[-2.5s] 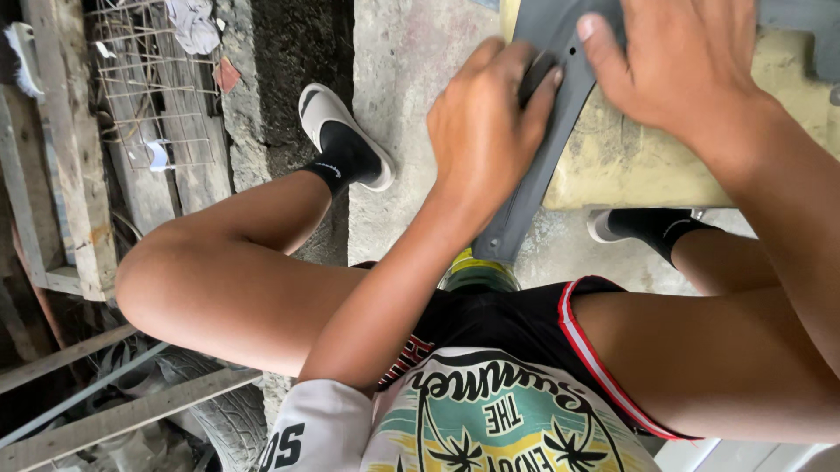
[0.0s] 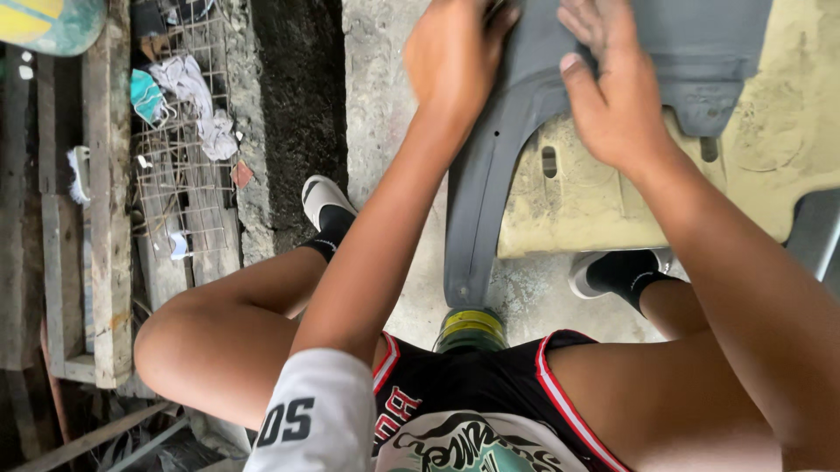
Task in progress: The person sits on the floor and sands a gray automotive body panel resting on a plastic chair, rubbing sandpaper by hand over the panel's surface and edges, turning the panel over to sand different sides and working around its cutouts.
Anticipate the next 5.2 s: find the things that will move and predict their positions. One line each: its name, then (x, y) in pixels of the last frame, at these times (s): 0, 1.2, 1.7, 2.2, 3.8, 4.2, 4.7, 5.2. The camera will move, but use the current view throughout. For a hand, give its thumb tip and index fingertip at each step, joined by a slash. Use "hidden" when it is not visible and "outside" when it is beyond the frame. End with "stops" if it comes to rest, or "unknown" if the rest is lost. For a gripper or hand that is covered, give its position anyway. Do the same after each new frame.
gray L-shaped automotive panel: (541, 55) (527, 111) (533, 114) (528, 120) hidden (515, 142) stops
folded gray sandpaper with yellow backing: (495, 10) (463, 223) (475, 140) (460, 291) (420, 303) (433, 294) (631, 320) (538, 191)
left hand: (511, 16)/(483, 21) (484, 218)/(455, 220) (500, 134)/(472, 131) (477, 277)/(452, 286) (428, 293)/(420, 292) (430, 297)/(416, 290) (486, 327)/(471, 304) (476, 300)/(498, 292)
right hand: (573, 59)/outside (572, 89)/(590, 101) (583, 85)/(596, 108) (580, 93)/(593, 121) unknown

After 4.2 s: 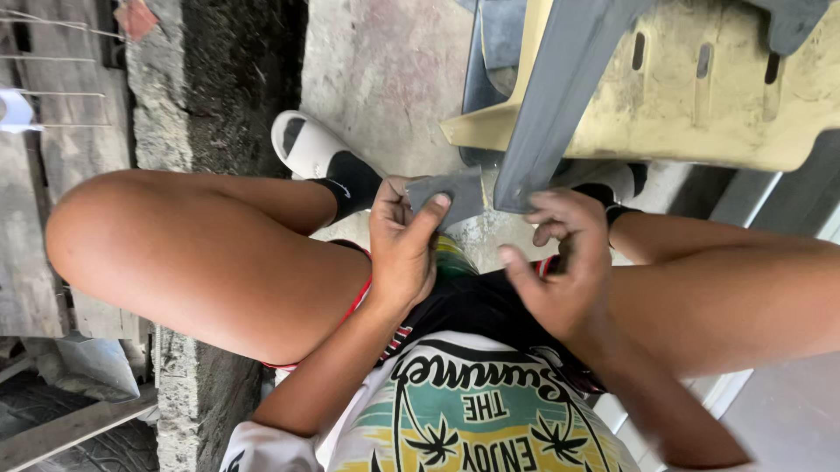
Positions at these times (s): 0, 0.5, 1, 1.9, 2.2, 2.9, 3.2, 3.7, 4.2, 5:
gray L-shaped automotive panel: (584, 26) (584, 26) (574, 31) (581, 13) outside outside outside outside outside outside
folded gray sandpaper with yellow backing: (446, 197) (646, 233) (586, 91) (593, 110) (595, 116) (616, 86) (626, 72) outside (590, 67) outside
left hand: (444, 200)/(425, 190) (500, 237)/(485, 212) (480, 211)/(498, 206) (484, 217)/(495, 222) (488, 217)/(495, 227) (492, 218)/(498, 226) (495, 213)/(501, 224) (499, 214)/(504, 207) (525, 209)/(520, 183) (523, 205)/(521, 185)
right hand: (507, 247)/(541, 199) (624, 222)/(632, 207) (598, 135)/(583, 77) (622, 81)/outside (582, 169)/(575, 106) (666, 47)/outside (623, 100)/(627, 51) (713, 70)/(711, 9) (598, 107)/(576, 52) (629, 58)/outside

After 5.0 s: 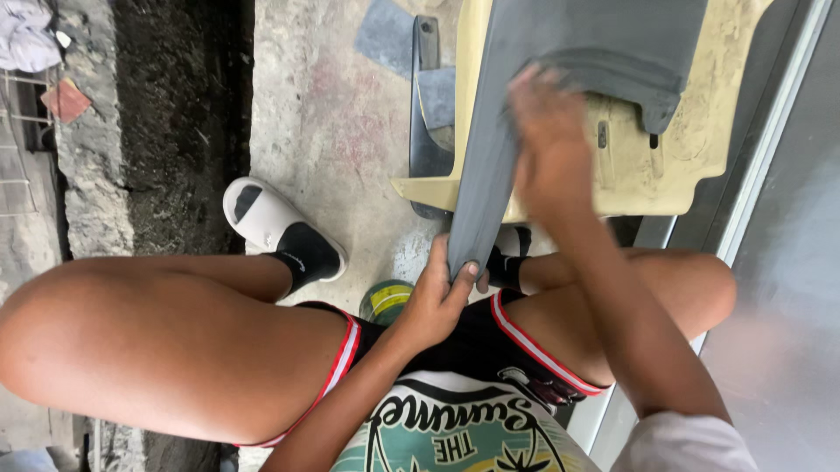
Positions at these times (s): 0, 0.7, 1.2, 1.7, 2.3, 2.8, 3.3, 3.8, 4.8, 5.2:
gray L-shaped automotive panel: (558, 37) (558, 36) (560, 40) (512, 101) (522, 72) (516, 84) (518, 96) (546, 132) (559, 77) (544, 107)
folded gray sandpaper with yellow backing: (532, 81) (530, 89) (505, 150) (503, 152) (501, 155) (458, 263) (464, 270) (526, 275) (660, 76) (645, 44)
left hand: (473, 264)/(469, 244) (472, 265)/(468, 246) (469, 264)/(464, 243) (466, 266)/(451, 232) (440, 268)/(440, 220) (379, 251)/(454, 213) (384, 244)/(470, 217) (412, 254)/(532, 251) (477, 239)/(497, 238) (484, 281)/(491, 290)
right hand: (545, 138)/(520, 85) (562, 141)/(523, 102) (543, 180)/(488, 163) (550, 93)/(539, 78) (513, 202)/(477, 178) (491, 277)/(456, 261) (489, 296)/(459, 281) (535, 315)/(521, 285) (679, 119)/(648, 79) (642, 68)/(637, 33)

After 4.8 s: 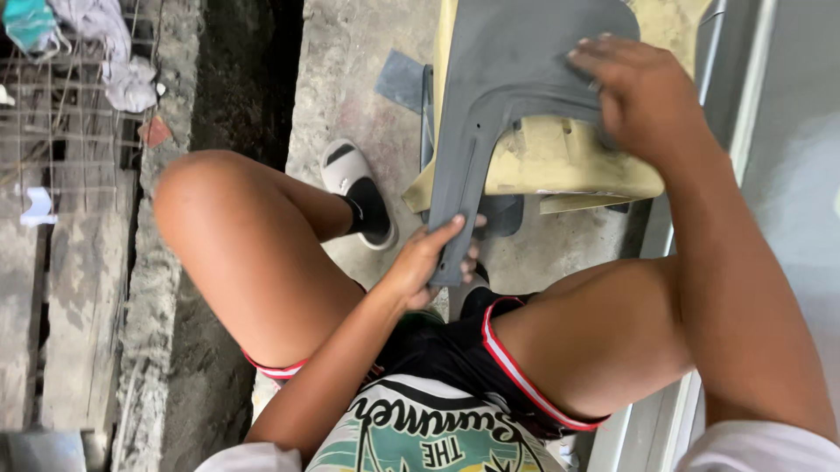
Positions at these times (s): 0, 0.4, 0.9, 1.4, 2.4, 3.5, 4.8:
gray L-shaped automotive panel: (514, 76) (509, 102) (497, 106) (501, 107) (495, 114) (498, 104) (503, 108)
folded gray sandpaper with yellow backing: (591, 63) (603, 60) (482, 103) (518, 105) (489, 82) (424, 71) (593, 53)
left hand: (458, 217)/(481, 223) (465, 255)/(476, 270) (463, 264)/(470, 284) (463, 264)/(469, 288) (450, 270)/(462, 290) (445, 263)/(455, 287) (443, 263)/(452, 286)
right hand: (617, 98)/(580, 65) (604, 79)/(595, 53) (503, 153)/(472, 119) (536, 156)/(512, 117) (496, 141)/(470, 108) (444, 100)/(414, 80) (567, 70)/(607, 36)

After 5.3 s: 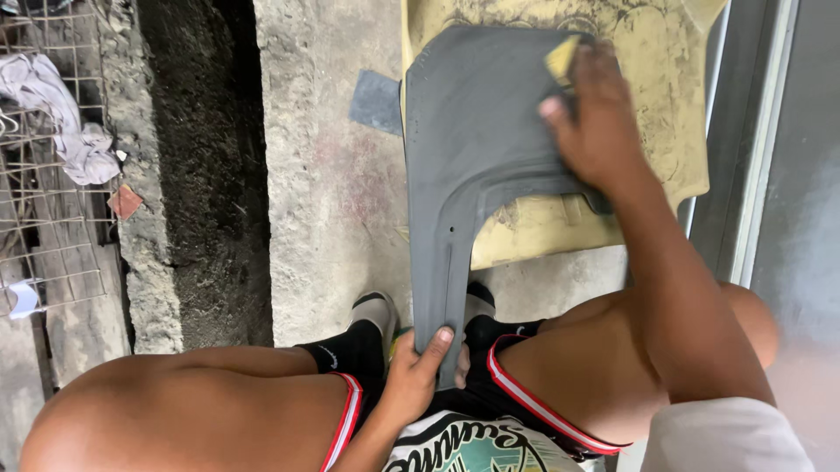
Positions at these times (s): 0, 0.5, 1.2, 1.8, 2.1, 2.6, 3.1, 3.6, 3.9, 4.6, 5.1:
gray L-shaped automotive panel: (488, 155) (487, 145) (484, 155) (490, 138) (490, 138) (490, 138) (497, 129) (500, 130) stops
folded gray sandpaper with yellow backing: (567, 60) (432, 150) (509, 138) (494, 216) (492, 241) (621, 74) (438, 168) (485, 116) (616, 71) (588, 117) (602, 144)
left hand: (446, 329)/(459, 346) (449, 322)/(461, 338) (450, 315)/(454, 309) (448, 249)/(446, 240) (454, 259)/(449, 269) (399, 263)/(341, 235) (467, 305)/(471, 302) (469, 306)/(475, 300) (468, 308)/(475, 301) (461, 308)/(467, 301) (458, 305)/(466, 301)
right hand: (528, 109)/(568, 43) (434, 240)/(427, 189) (511, 149)/(516, 131) (499, 223)/(494, 207) (492, 247)/(492, 228) (627, 92)/(618, 68) (468, 181)/(446, 159) (502, 158)/(478, 135) (620, 97)/(613, 64) (578, 160)/(573, 113) (591, 182)/(588, 135)

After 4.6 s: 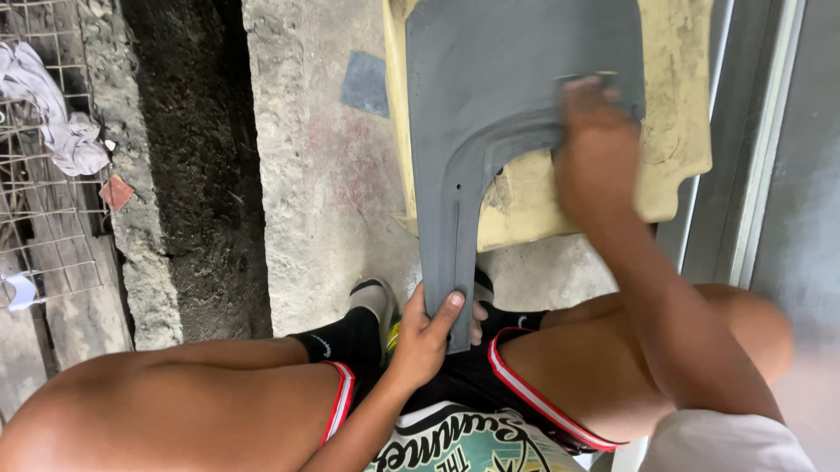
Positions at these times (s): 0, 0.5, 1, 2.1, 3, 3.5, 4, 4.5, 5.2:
gray L-shaped automotive panel: (496, 108) (496, 110) (516, 111) (504, 112) (500, 133) (511, 131) (511, 125) (502, 124) (493, 126)
folded gray sandpaper with yellow backing: (587, 92) (602, 121) (564, 134) (556, 36) (479, 63) (471, 17) (419, 66) (510, 75) (416, 199)
left hand: (456, 295)/(463, 288) (453, 291)/(461, 287) (458, 290)/(466, 287) (465, 288)/(470, 286) (440, 303)/(448, 305) (436, 303)/(443, 304) (436, 299)/(443, 298) (440, 297)/(448, 300) (442, 294)/(452, 294)
right hand: (577, 138)/(571, 88) (591, 161)/(587, 111) (573, 173)/(555, 134) (571, 91)/(534, 54) (513, 123)/(476, 93) (496, 57)/(466, 22) (458, 103)/(424, 77) (533, 128)/(504, 88) (459, 214)/(420, 202)

